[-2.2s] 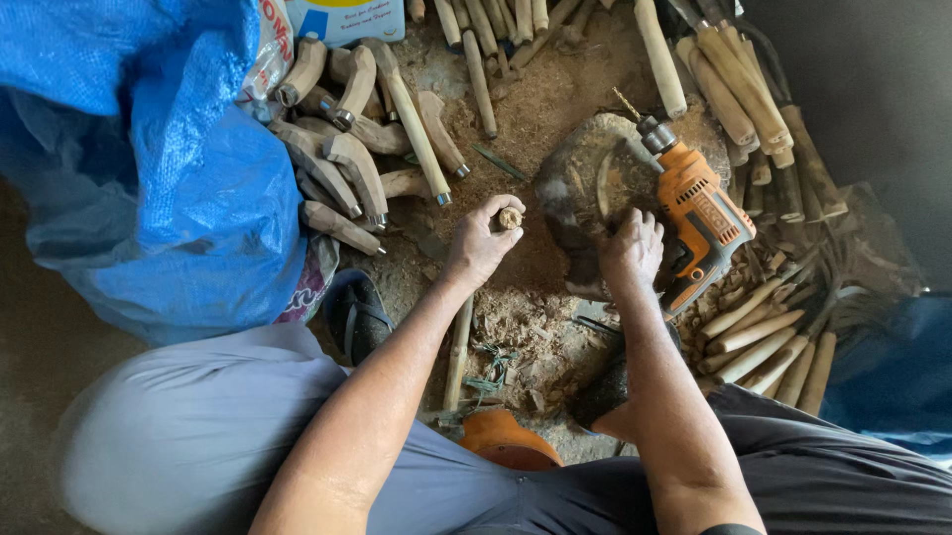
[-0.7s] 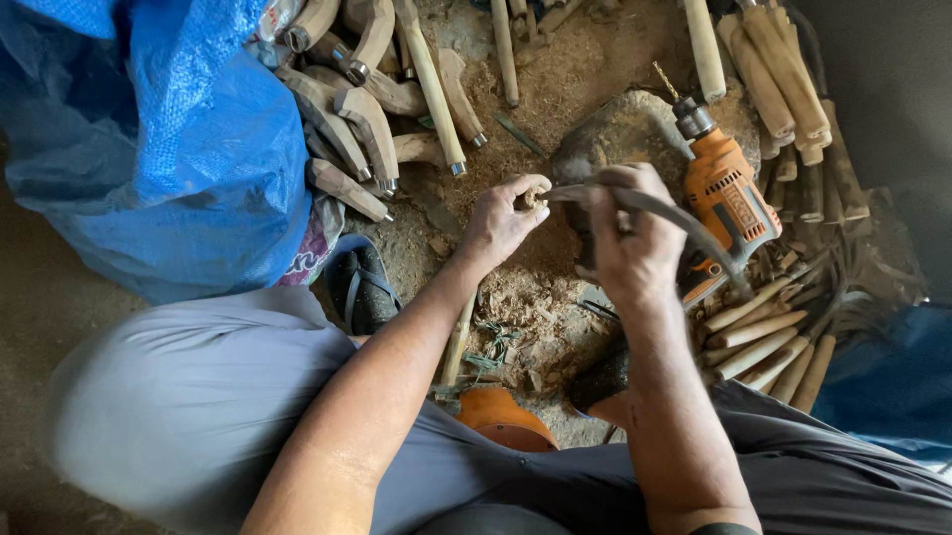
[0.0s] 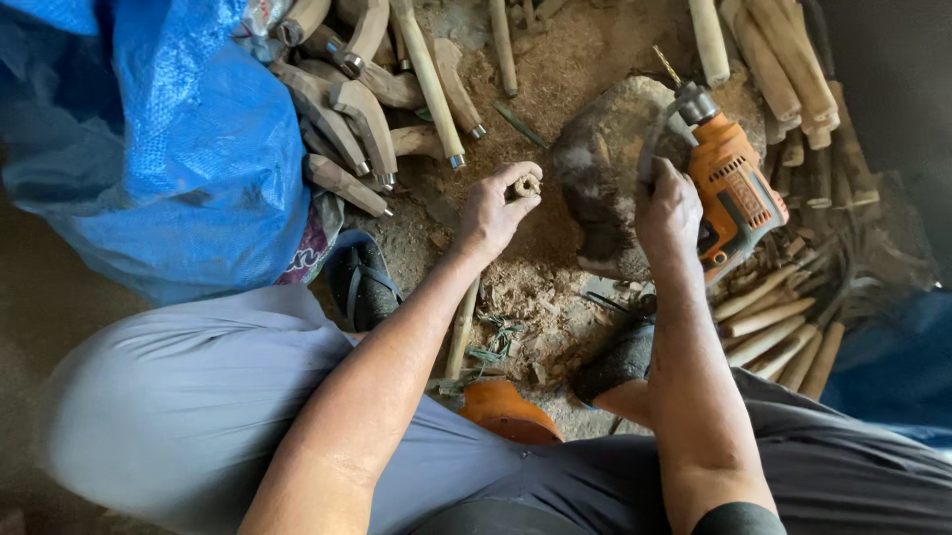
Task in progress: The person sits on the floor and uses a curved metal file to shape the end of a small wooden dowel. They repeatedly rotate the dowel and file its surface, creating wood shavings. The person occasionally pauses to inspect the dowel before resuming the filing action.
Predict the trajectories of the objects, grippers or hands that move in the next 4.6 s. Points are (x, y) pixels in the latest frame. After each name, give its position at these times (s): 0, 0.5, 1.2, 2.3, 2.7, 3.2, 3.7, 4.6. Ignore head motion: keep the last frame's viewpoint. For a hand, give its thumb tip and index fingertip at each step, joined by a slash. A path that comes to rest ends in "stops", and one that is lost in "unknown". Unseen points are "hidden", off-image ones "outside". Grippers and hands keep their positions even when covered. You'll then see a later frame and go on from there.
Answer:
curved metal blade (file): (649, 146) (641, 185) stops
left hand: (540, 199)/(544, 174) (538, 200)/(540, 174) (539, 202)/(542, 177) (538, 206)/(542, 180) (538, 207)/(541, 181) (541, 209)/(543, 180) (538, 207)/(540, 179) (516, 185)/(532, 173)
right hand: (638, 180)/(648, 168) (563, 239)/(564, 241) (548, 273)/(543, 257) (548, 262)/(542, 268) (550, 246)/(530, 240) (550, 237)/(545, 240) (539, 211)/(536, 180) (540, 202)/(537, 188)

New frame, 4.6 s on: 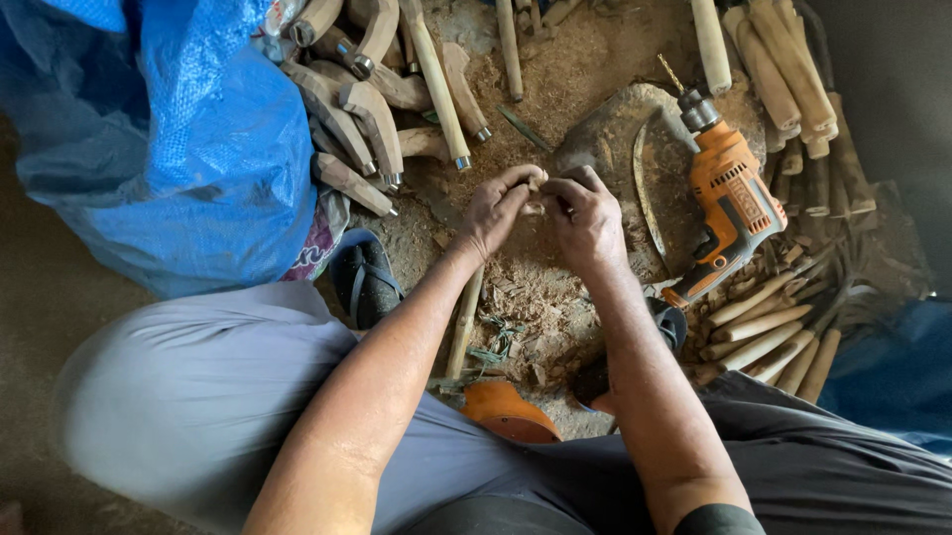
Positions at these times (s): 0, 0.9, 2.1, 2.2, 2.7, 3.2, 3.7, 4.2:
right hand: (551, 201)/(549, 187) (548, 191)/(549, 182) (553, 192)/(549, 179) (552, 193)/(547, 181) (516, 232)/(516, 223) (512, 231)/(502, 230) (556, 184)/(560, 169) (557, 188)/(557, 177)

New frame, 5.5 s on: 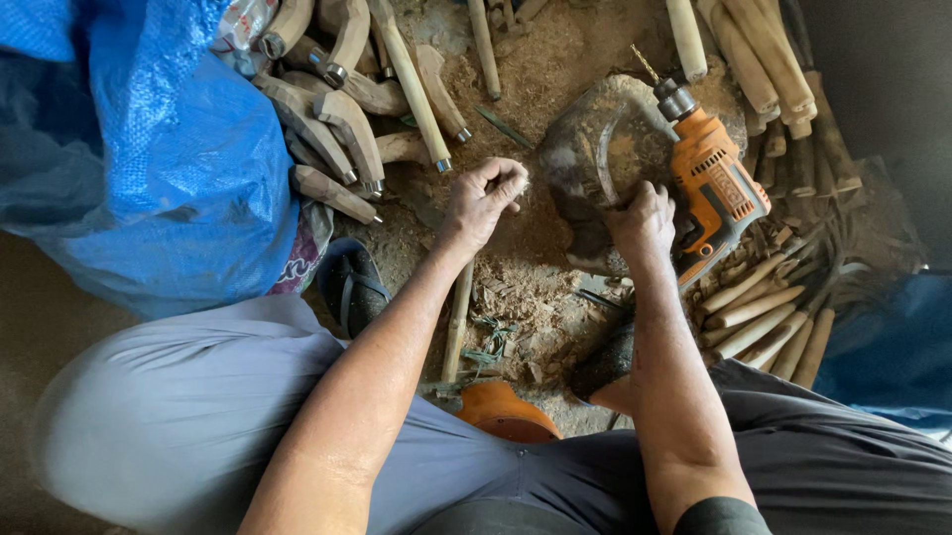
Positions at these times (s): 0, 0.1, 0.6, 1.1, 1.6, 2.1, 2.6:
curved metal blade (file): (602, 160) (591, 170) (715, 139) (624, 175) (646, 174) (621, 174) (610, 183)
right hand: (612, 211)/(630, 195) (617, 205)/(625, 193) (608, 156)/(627, 144) (562, 164)/(578, 154) (562, 160)/(564, 156) (548, 159)/(549, 157) (537, 169)/(540, 164)

